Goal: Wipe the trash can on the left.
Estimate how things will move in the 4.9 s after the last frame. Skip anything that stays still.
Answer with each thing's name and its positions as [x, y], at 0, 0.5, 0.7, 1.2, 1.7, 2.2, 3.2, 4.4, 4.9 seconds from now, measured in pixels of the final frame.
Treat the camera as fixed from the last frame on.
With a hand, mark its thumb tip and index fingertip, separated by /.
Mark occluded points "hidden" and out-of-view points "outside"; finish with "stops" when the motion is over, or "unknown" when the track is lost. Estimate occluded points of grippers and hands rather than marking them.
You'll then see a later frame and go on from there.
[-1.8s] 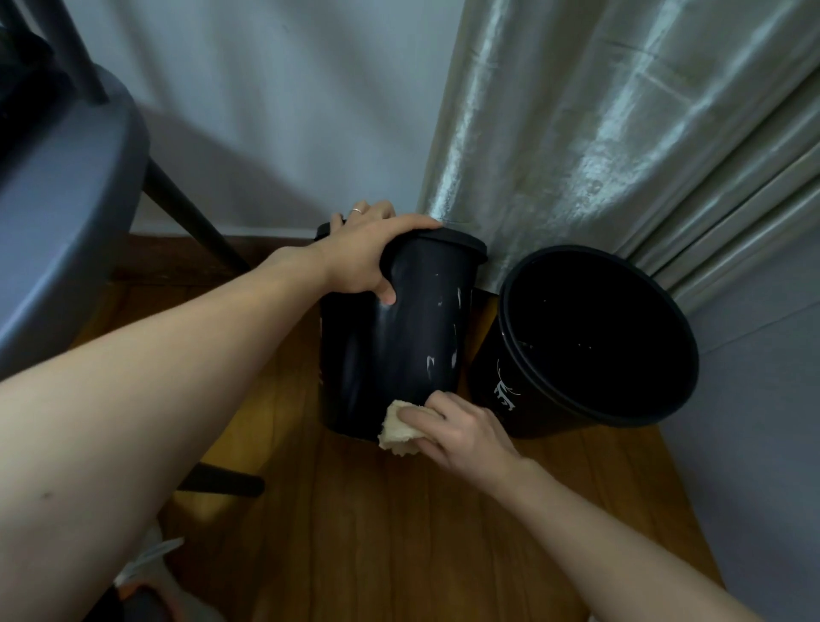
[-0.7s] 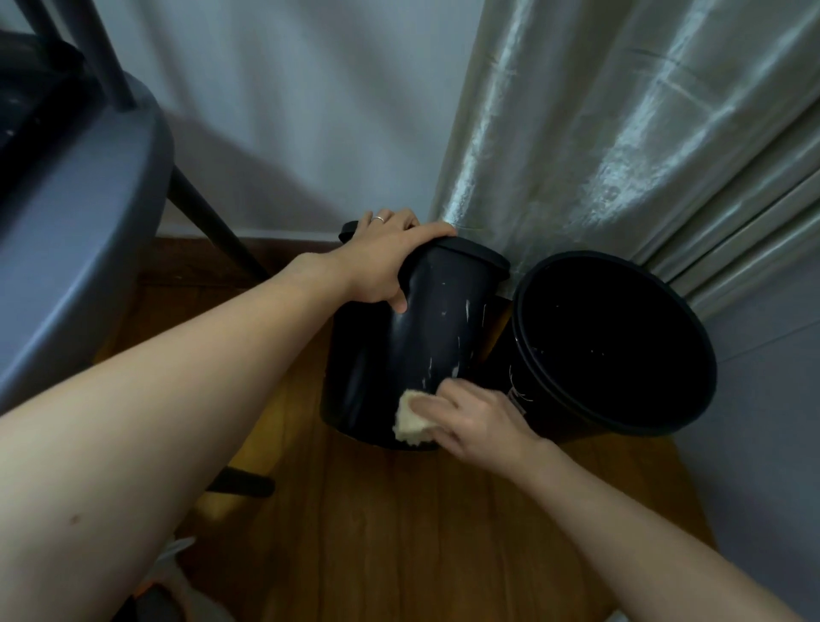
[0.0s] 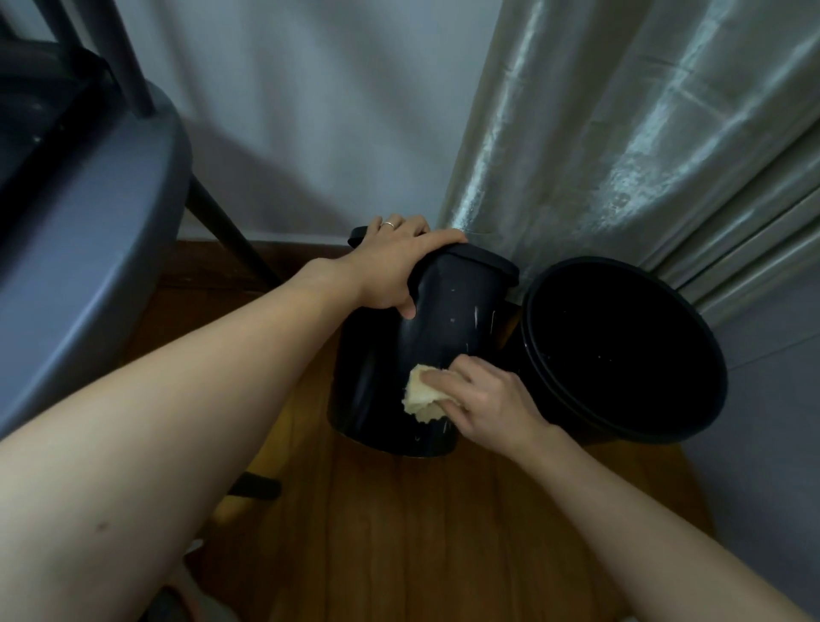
pale yellow cloth: [424, 392] [455, 287] [462, 287] [456, 303] [450, 325] [432, 380] [415, 437] [459, 321] [468, 304]
right hand: [439, 393]/[428, 370] [462, 290]/[461, 263] [469, 286]/[469, 262] [461, 306]/[460, 280] [455, 329]/[456, 306] [441, 386]/[437, 360] [429, 437]/[420, 415] [456, 326]/[466, 311] [455, 320]/[473, 300]

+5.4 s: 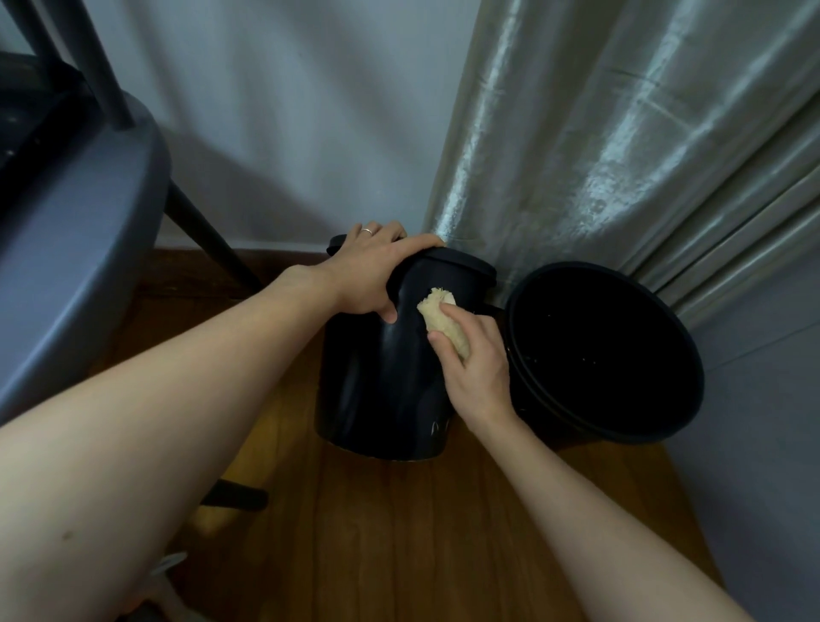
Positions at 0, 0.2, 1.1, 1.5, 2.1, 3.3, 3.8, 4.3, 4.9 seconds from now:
pale yellow cloth: [441, 318] [440, 323] [454, 299] [453, 294] [444, 285] [439, 280] [430, 293] [421, 333] [410, 374]
right hand: [432, 333]/[441, 304] [434, 334]/[438, 306] [442, 319]/[458, 287] [453, 311]/[458, 283] [445, 303]/[448, 272] [446, 295]/[449, 269] [439, 309]/[439, 284] [435, 349]/[430, 325] [426, 387]/[420, 368]

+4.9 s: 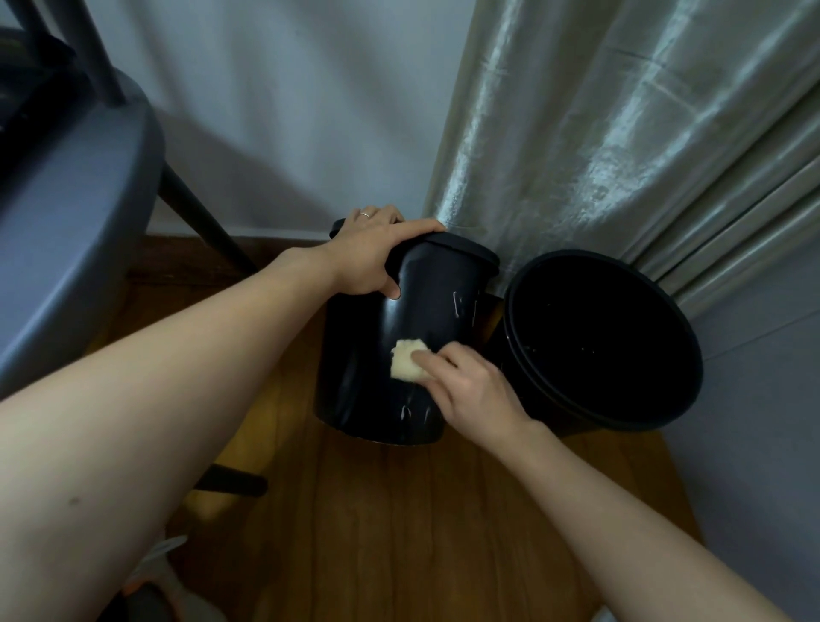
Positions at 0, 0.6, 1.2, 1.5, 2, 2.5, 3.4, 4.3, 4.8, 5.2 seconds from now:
pale yellow cloth: [409, 360] [399, 397] [410, 388] [422, 326] [420, 335] [416, 347] [410, 366] [401, 414] [403, 409] [400, 430]
right hand: [425, 374]/[418, 355] [417, 412]/[408, 394] [427, 400]/[417, 384] [437, 344]/[433, 318] [432, 355]/[428, 330] [429, 366]/[423, 340] [423, 386]/[417, 361] [414, 427]/[406, 407] [411, 425]/[408, 399] [410, 445]/[405, 425]

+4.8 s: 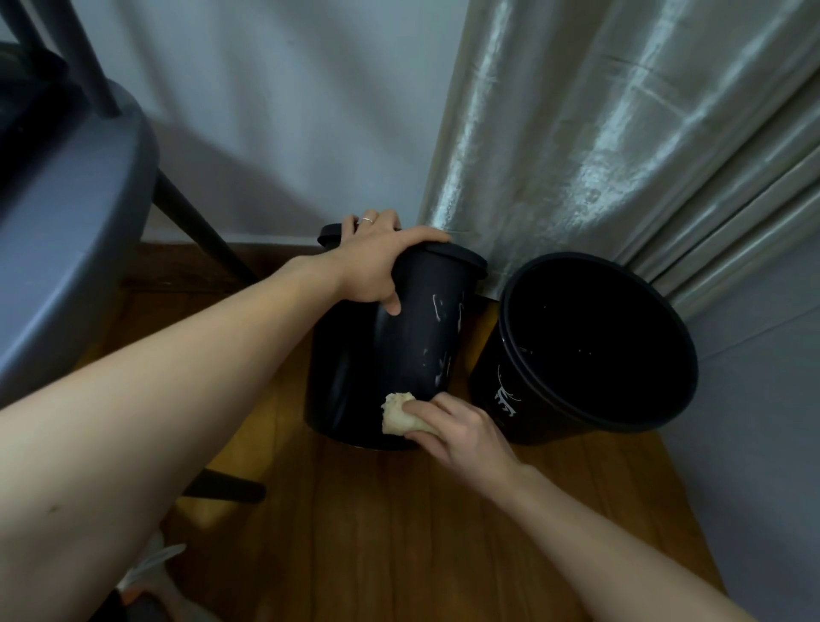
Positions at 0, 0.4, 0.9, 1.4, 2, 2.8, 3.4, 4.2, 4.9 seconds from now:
pale yellow cloth: [401, 414] [398, 435] [399, 371] [413, 323] [421, 273] [431, 316] [412, 353] [417, 336] [396, 404]
left hand: [400, 308]/[444, 233] [399, 302]/[437, 231] [392, 305]/[433, 229] [395, 304]/[429, 228] [396, 311]/[437, 233] [394, 305]/[433, 231] [389, 306]/[428, 230] stops
right hand: [409, 430]/[406, 404] [408, 450]/[403, 430] [412, 386]/[409, 362] [421, 340]/[420, 317] [433, 286]/[430, 261] [438, 330]/[437, 308] [420, 365]/[417, 345] [422, 354]/[423, 329] [407, 415]/[402, 395]

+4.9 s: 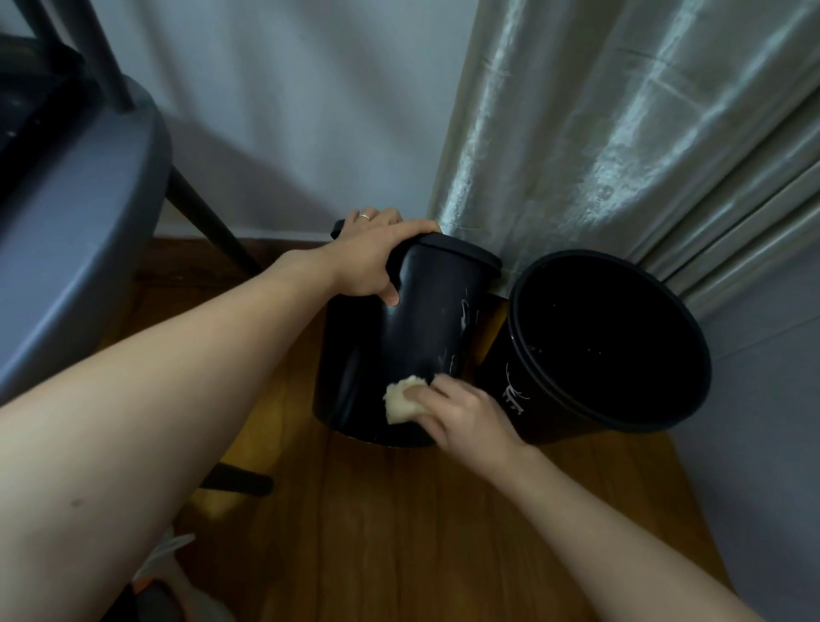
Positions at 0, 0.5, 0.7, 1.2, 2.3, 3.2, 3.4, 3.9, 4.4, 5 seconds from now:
pale yellow cloth: [404, 400] [403, 402] [408, 383] [397, 396] [400, 428] [407, 356] [399, 402] [412, 345] [442, 271] [434, 287]
right hand: [414, 411]/[409, 391] [415, 411]/[409, 392] [415, 400]/[412, 375] [406, 413]/[402, 392] [407, 442]/[404, 421] [414, 374]/[413, 351] [415, 410]/[406, 393] [422, 362]/[420, 337] [451, 281]/[452, 256] [442, 304]/[440, 276]

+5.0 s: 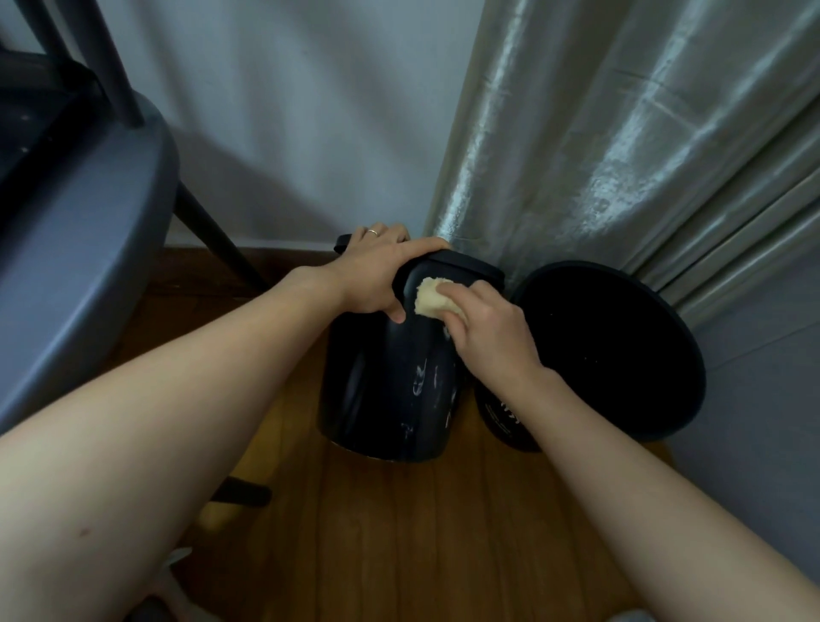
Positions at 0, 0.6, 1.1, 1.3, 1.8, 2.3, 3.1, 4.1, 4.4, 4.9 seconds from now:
pale yellow cloth: [434, 298] [421, 349] [413, 367] [400, 402] [396, 428] [399, 451] [398, 448] [422, 334] [424, 300] [438, 285]
right hand: [443, 314]/[441, 287] [430, 367]/[428, 342] [423, 386]/[418, 363] [415, 412]/[405, 394] [414, 440]/[403, 419] [412, 465]/[402, 444] [413, 459]/[402, 443] [428, 355]/[426, 328] [437, 314]/[434, 288] [446, 297]/[444, 272]

